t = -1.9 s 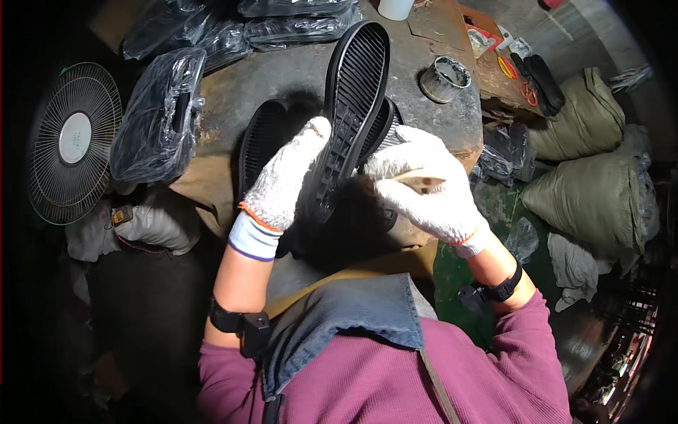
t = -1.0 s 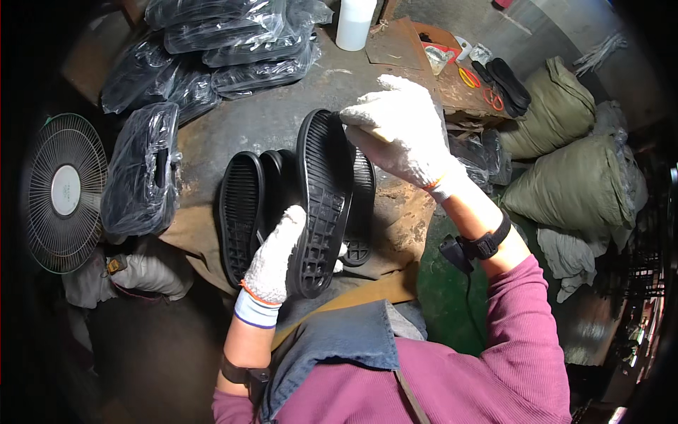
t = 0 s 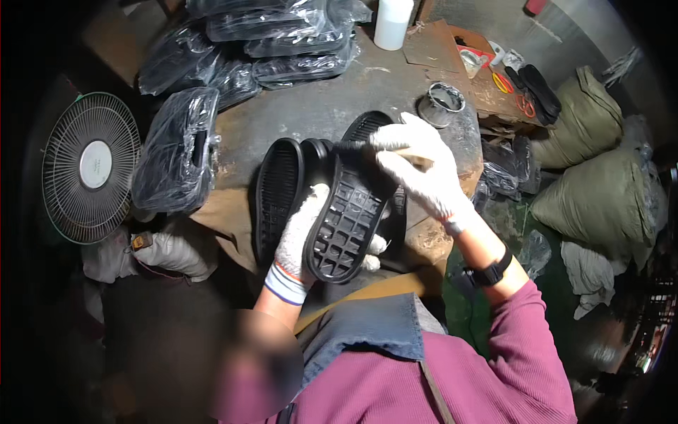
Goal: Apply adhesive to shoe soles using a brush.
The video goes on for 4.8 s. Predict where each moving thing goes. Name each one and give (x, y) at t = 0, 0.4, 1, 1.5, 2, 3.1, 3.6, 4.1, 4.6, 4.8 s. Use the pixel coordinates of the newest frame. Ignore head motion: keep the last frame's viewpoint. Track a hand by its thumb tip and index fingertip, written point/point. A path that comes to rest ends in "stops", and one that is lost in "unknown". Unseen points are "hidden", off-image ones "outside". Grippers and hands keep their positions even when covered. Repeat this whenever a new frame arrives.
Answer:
wooden-handled glue brush: (379, 152) (360, 203) (374, 229) (357, 212) (393, 81) (328, 261) (382, 190) (357, 145) (418, 104) (472, 90)
black rubber shoe sole: (353, 199) (347, 177) (302, 131) (349, 148) (326, 188) (297, 159) (329, 189) (241, 295) hidden hidden
left hand: (314, 188)/(371, 199) (312, 178)/(353, 168) (253, 162)/(324, 141) (325, 189)/(330, 167) (285, 188)/(340, 192) (244, 173)/(317, 151) (330, 215)/(320, 181) (227, 319)/(257, 300) (212, 278)/(211, 259) (271, 226)/(257, 215)
right hand: (383, 163)/(378, 152) (366, 216)/(359, 200) (383, 249)/(375, 231) (360, 215)/(358, 201) (397, 85)/(398, 71) (349, 278)/(331, 262) (373, 201)/(367, 182) (364, 147)/(351, 144) (429, 114)/(419, 100) (481, 99)/(477, 86)

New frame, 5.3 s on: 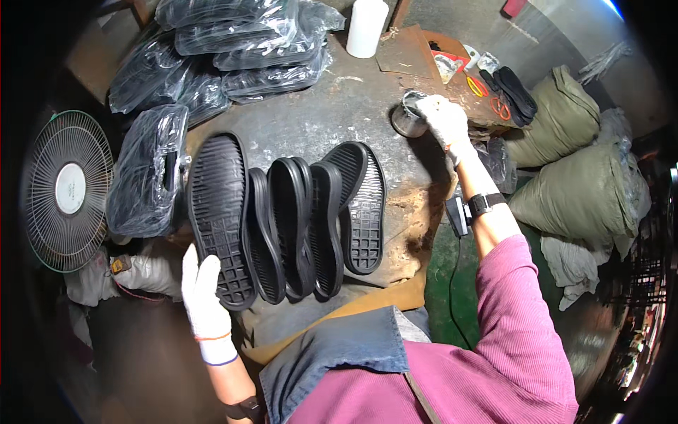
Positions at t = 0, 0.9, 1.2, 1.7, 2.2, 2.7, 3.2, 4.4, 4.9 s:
wooden-handled glue brush: (422, 109) (369, 101) (345, 119) (325, 256) (364, 170) (353, 146) (338, 164) (305, 285) (305, 261)
black rubber shoe sole: (221, 219) (316, 189) (320, 201) (296, 178) (309, 205) (311, 221) (303, 225) (266, 184) (296, 168)
left hand: (211, 260)/(207, 238) (271, 197)/(330, 185) (266, 200)/(328, 193) (247, 190)/(295, 180) (274, 232)/(306, 227) (277, 241)/(319, 233) (254, 229)/(314, 219) (214, 212)/(282, 188) (269, 223)/(278, 205)
right hand: (418, 109)/(418, 106) (388, 100)/(380, 94) (355, 122)/(349, 107) (332, 261)/(326, 248) (365, 174)/(363, 163) (349, 151)/(342, 139) (333, 176)/(323, 158) (325, 300)/(307, 291) (305, 271)/(300, 257)

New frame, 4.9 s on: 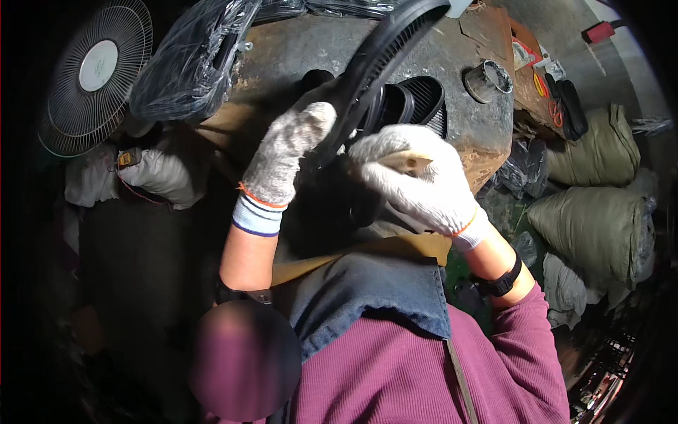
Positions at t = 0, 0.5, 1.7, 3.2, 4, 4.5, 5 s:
wooden-handled glue brush: (371, 165) (415, 57) (509, 76) (529, 85) (424, 52) (369, 144) (403, 135)
black rubber shoe sole: (362, 83) (327, 139) hidden hidden hidden hidden hidden
black rubber shoe sole: hidden hidden (290, 148) (379, 200) (362, 138) (340, 103) (352, 100)
left hand: (323, 125)/(336, 111) (291, 161)/(311, 151) (268, 136)/(292, 125) (358, 229)/(369, 207) (311, 120)/(380, 142) (298, 103)/(354, 100) (321, 134)/(328, 110)
right hand: (370, 176)/(364, 161) (420, 57)/(419, 47) (507, 71)/(505, 69) (538, 99)/(537, 93) (438, 59)/(432, 46) (376, 143)/(373, 126) (403, 143)/(399, 134)

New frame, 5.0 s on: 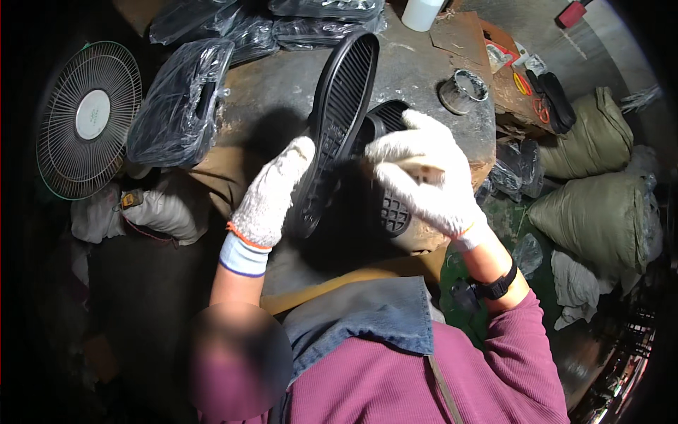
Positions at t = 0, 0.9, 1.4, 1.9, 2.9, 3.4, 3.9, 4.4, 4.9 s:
wooden-handled glue brush: (379, 166) (379, 112) (368, 141) (340, 172) (338, 174) (355, 90) (491, 65) (479, 86) (477, 88)
black rubber shoe sole: (333, 136) (340, 187) (326, 178) (324, 162) (325, 119) (310, 184) hidden hidden hidden
left hand: (306, 171)/(313, 146) (296, 175)/(360, 182) (287, 171)/(349, 172) (285, 166)/(332, 153) (272, 154)/(288, 145) (274, 208)/(304, 194) (163, 315)/(169, 291) (297, 205)/(291, 195) (303, 214)/(291, 198)
right hand: (380, 174)/(377, 165) (374, 116)/(369, 102) (370, 147)/(365, 128) (350, 190)/(341, 175) (329, 190)/(326, 176) (350, 95)/(350, 79) (503, 76)/(496, 63) (477, 87)/(481, 85) (479, 87)/(477, 83)

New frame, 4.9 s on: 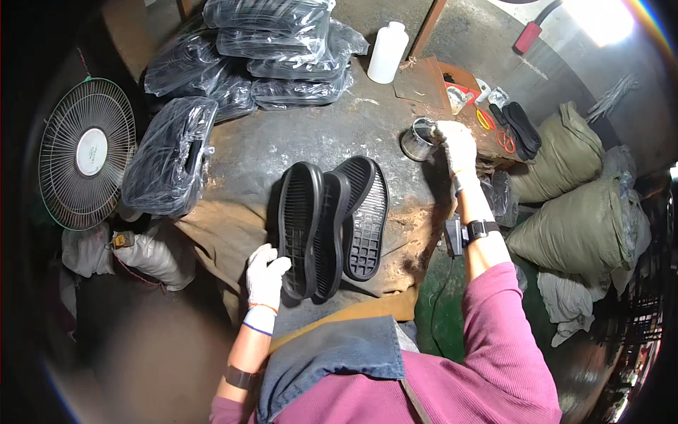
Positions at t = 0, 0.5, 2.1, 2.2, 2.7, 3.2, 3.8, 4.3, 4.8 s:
wooden-handled glue brush: (438, 132) (460, 132) (344, 260) (346, 244) (372, 171) (346, 177) (350, 163) (300, 258) (318, 274)
black rubber shoe sole: (299, 230) (258, 219) (312, 206) (311, 210) (308, 223) (299, 236) (300, 238) (285, 228) (258, 210)
left hand: (282, 262)/(271, 248) (244, 252)/(271, 224) (294, 206)/(318, 201) (302, 232)/(300, 200) (294, 219)/(328, 225) (273, 219)/(329, 223) (277, 218)/(332, 218) (262, 217)/(304, 203) (219, 209)/(286, 194)
right hand: (439, 131)/(437, 128) (470, 129)/(465, 127) (348, 265)/(344, 252) (350, 251)/(346, 241) (372, 173)/(369, 163) (339, 182)/(334, 168) (347, 175)/(346, 162) (311, 275)/(299, 259) (331, 286)/(319, 276)

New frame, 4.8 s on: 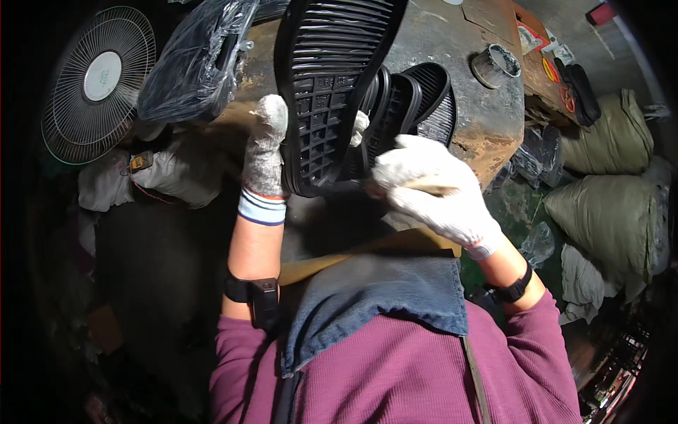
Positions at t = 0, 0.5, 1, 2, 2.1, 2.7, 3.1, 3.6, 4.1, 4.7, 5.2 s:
wooden-handled glue brush: (381, 189) (387, 130) (383, 52) (521, 69) (521, 69) (521, 69) (542, 75) (463, 51) (407, 137) (456, 90) (453, 61)
black rubber shoe sole: (326, 90) (357, 104) (302, 158) hidden hidden hidden hidden hidden hidden hidden hidden
black rubber shoe sole: hidden hidden (348, 148) (348, 142) (349, 140) (344, 110) (368, 95) (415, 122) (381, 102) (392, 105) (397, 134)
left hand: (261, 99)/(346, 93) (329, 125)/(341, 101) (254, 153)/(309, 154) (335, 132)/(354, 127) (327, 123)/(347, 118) (316, 110)/(331, 95) (316, 89)/(398, 85) (370, 93)/(430, 115) (335, 92)/(388, 92) (373, 112)/(392, 115) (370, 122)/(407, 143)
right hand: (394, 206)/(382, 191) (392, 132)/(387, 121) (395, 50)/(393, 39) (525, 69)/(525, 65) (520, 67)/(521, 66) (533, 74)/(527, 65) (552, 84)/(550, 80) (475, 58)/(471, 42) (411, 141)/(408, 120) (455, 92)/(450, 82) (447, 67)/(442, 53)

